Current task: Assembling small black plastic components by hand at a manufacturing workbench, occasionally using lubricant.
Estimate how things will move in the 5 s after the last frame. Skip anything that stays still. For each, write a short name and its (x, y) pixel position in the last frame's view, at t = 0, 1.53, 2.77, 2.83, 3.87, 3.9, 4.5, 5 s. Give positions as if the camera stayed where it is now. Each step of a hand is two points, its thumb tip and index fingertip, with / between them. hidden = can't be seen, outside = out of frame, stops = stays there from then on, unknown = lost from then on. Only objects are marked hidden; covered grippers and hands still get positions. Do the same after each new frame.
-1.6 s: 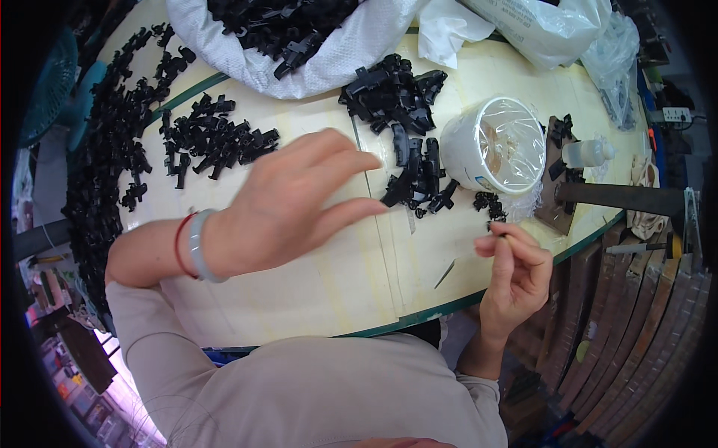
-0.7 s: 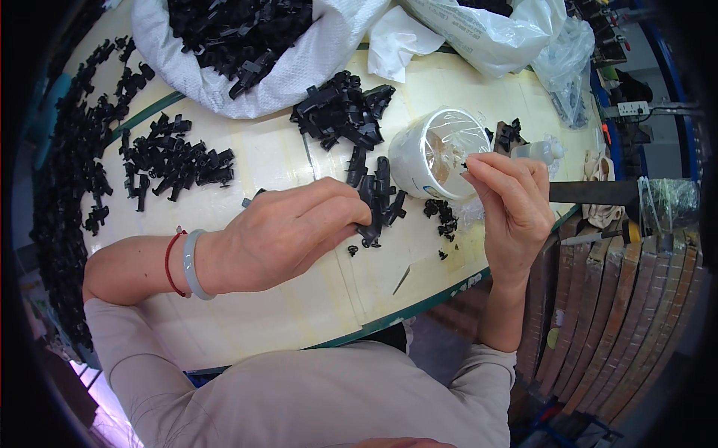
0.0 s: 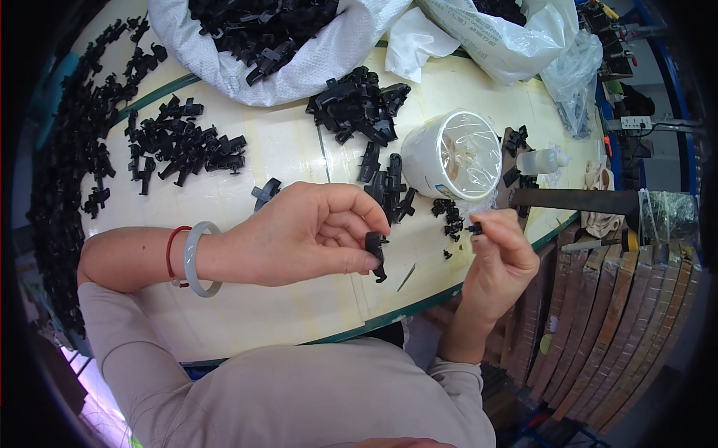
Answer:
black cross-shaped plastic clip: (376, 255) (328, 210) hidden hidden (265, 168) stops
black cross-shaped plastic clip: hidden hidden (328, 187) (326, 188) (360, 232) (360, 232) (360, 229) (376, 242)
tiny black plastic pin: hidden hidden (443, 243) (445, 244) (464, 239) (467, 238) (469, 158) (439, 232)
left hand: (366, 265)/(378, 236) (310, 219)/(324, 200) (312, 195)/(315, 166) (315, 201)/(319, 174) (347, 242)/(355, 226) (348, 240)/(357, 223) (352, 232)/(364, 217) (368, 243)/(384, 226)
right hand: (457, 236)/(476, 225) (407, 256)/(420, 239) (438, 253)/(445, 241) (440, 254)/(447, 242) (456, 249)/(470, 238) (457, 248)/(472, 237) (478, 174)/(479, 156) (430, 240)/(446, 227)

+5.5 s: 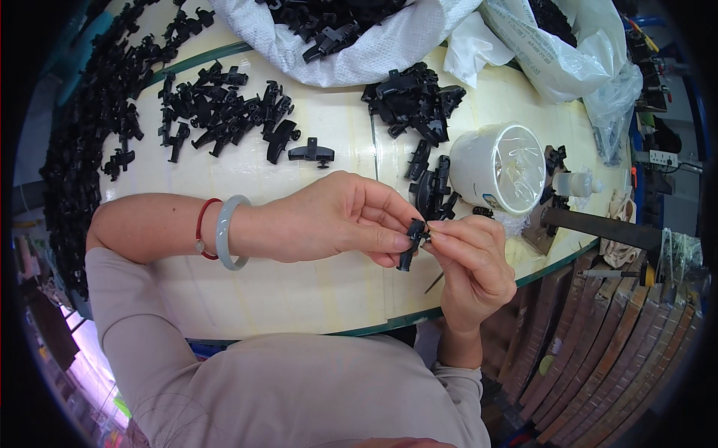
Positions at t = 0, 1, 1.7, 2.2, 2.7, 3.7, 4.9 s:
black cross-shaped plastic clip: (413, 243) (338, 188) hidden hidden hidden (337, 169) (337, 169)
black cross-shaped plastic clip: (418, 160) (418, 160) (403, 177) (402, 179) (402, 231) (425, 237) (421, 236)
tiny black plastic pin: hidden (408, 241) (521, 219) (512, 179) (519, 227) (441, 229) hidden
left hand: (403, 243)/(418, 229) (340, 174)/(359, 151) (383, 189)/(394, 172) (437, 206)/(416, 189) (401, 252)/(430, 223) (426, 240)/(414, 265) (415, 247)/(387, 262)
right hand: (426, 245)/(436, 233) (410, 260)/(413, 243) (516, 231)/(534, 219) (518, 198)/(524, 178) (510, 233)/(526, 220) (446, 237)/(452, 225) (456, 247)/(447, 215)

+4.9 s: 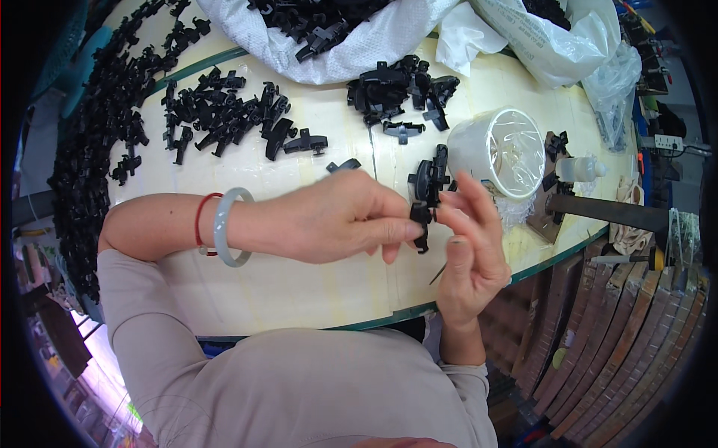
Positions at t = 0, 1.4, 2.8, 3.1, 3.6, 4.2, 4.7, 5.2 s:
black cross-shaped plastic clip: (421, 226) (349, 200) (349, 200) hidden hidden hidden hidden hidden
black cross-shaped plastic clip: (403, 131) (403, 131) (403, 131) (403, 131) (403, 131) (416, 136) (406, 198) (410, 219)
tiny black plastic pin: hidden hidden (470, 222) (471, 223) (471, 219) (466, 232) (468, 240) (518, 165)
bunch of assembled black clips: (224, 112) (185, 92) (167, 40) (167, 40) (167, 40) hidden hidden hidden
left hand: (415, 236)/(388, 254) (245, 103)/(242, 71) (316, 183)/(327, 126) (338, 190)/(356, 160) (204, 76)/(209, 48) (397, 148)/(417, 124) (385, 201)/(399, 186) (399, 227)/(420, 210)
right hand: (455, 234)/(445, 203) (464, 231)/(462, 218) (471, 231)/(476, 216) (470, 233)/(473, 219) (474, 228)/(474, 216) (466, 241)/(471, 226) (461, 247)/(473, 238) (525, 180)/(530, 162)

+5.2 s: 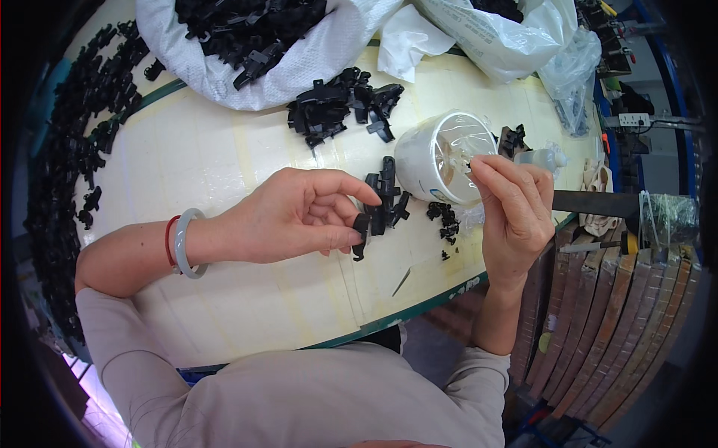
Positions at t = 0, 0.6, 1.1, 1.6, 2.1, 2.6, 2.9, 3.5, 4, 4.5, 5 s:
black cross-shaped plastic clip: (360, 235) (373, 239) (370, 240) (356, 247) (251, 187) stops
black cross-shaped plastic clip: hidden hidden hidden (360, 192) (360, 192) (362, 194) (359, 214) (354, 236) (383, 258) (383, 255) (361, 256)
tiny black plastic pin: (469, 166) (421, 234) (386, 230) hidden hidden hidden hidden hidden hidden hidden hidden
tiny black plastic pin: hidden hidden hidden hidden hidden (486, 232) (468, 166) (454, 244) (415, 256) (397, 247) hidden
left hand: (351, 244)/(371, 223) (365, 235)/(384, 225) (361, 240)/(379, 229) (343, 251)/(356, 237) (223, 187)/(228, 154) (365, 217)/(379, 176) (350, 227)/(356, 208) (341, 239)/(351, 217) (375, 250)/(382, 246) (376, 249)/(386, 244) (358, 253)/(364, 249)
right hand: (478, 180)/(481, 162) (412, 241)/(422, 228) (385, 241)/(392, 227) (370, 255)/(387, 235) (436, 261)/(444, 252) (477, 238)/(492, 228) (478, 178)/(484, 166) (447, 254)/(463, 242) (406, 264)/(422, 251) (394, 258)/(407, 245) (372, 262)/(384, 246)

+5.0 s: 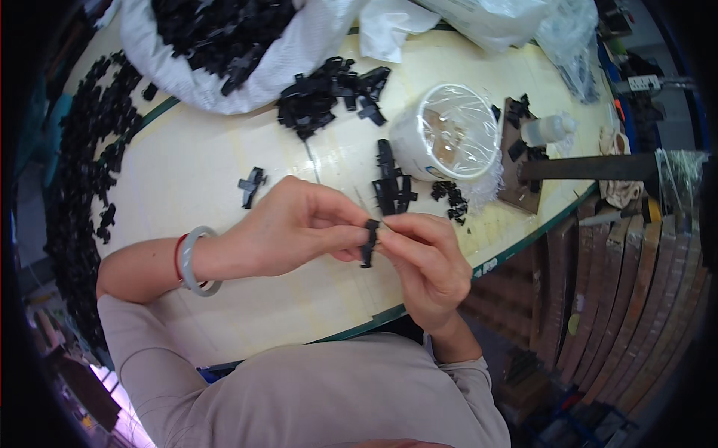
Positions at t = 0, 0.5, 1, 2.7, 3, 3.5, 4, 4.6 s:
large white woven sack of black parts: (230, 45) (230, 45) (230, 45) (230, 45) (230, 45) (230, 45) outside outside
black cross-shaped plastic clip: (369, 242) (234, 201) hidden (245, 203) stops
tiny black plastic pin: hidden (449, 204) (487, 219) hidden hidden (441, 245) stops
left hand: (363, 238)/(371, 235) (220, 198)/(223, 178) (313, 134)/(323, 83) outside outside outside outside unknown
right hand: (380, 248)/(388, 229) (456, 215)/(461, 201) (493, 227)/(495, 209) (409, 251)/(405, 240) (430, 234)/(435, 227) (453, 233)/(464, 220) unknown

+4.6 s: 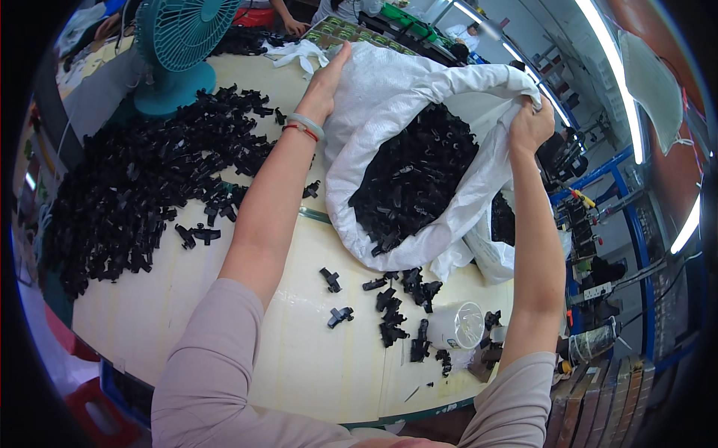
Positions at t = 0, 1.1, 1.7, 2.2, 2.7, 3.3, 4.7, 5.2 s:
large white woven sack of black parts: (413, 162) (439, 172) (449, 185) (428, 186) (437, 183) (429, 176) (424, 178) (421, 183)
left hand: (344, 45)/(350, 62) (411, 40)/(414, 46) (443, 11)/(441, 12) (458, 28)/(463, 30) (457, 83)/(450, 66) (443, 95)/(432, 71) (392, 89)/(388, 82) (320, 159)/(314, 136)
right hand: (521, 96)/(527, 94) (527, 126)/(525, 115) (540, 116)/(542, 111) (474, 154)/(472, 118) (468, 68)/(482, 69) (489, 135)/(483, 107) (438, 82)/(433, 78) (444, 89)/(439, 80)

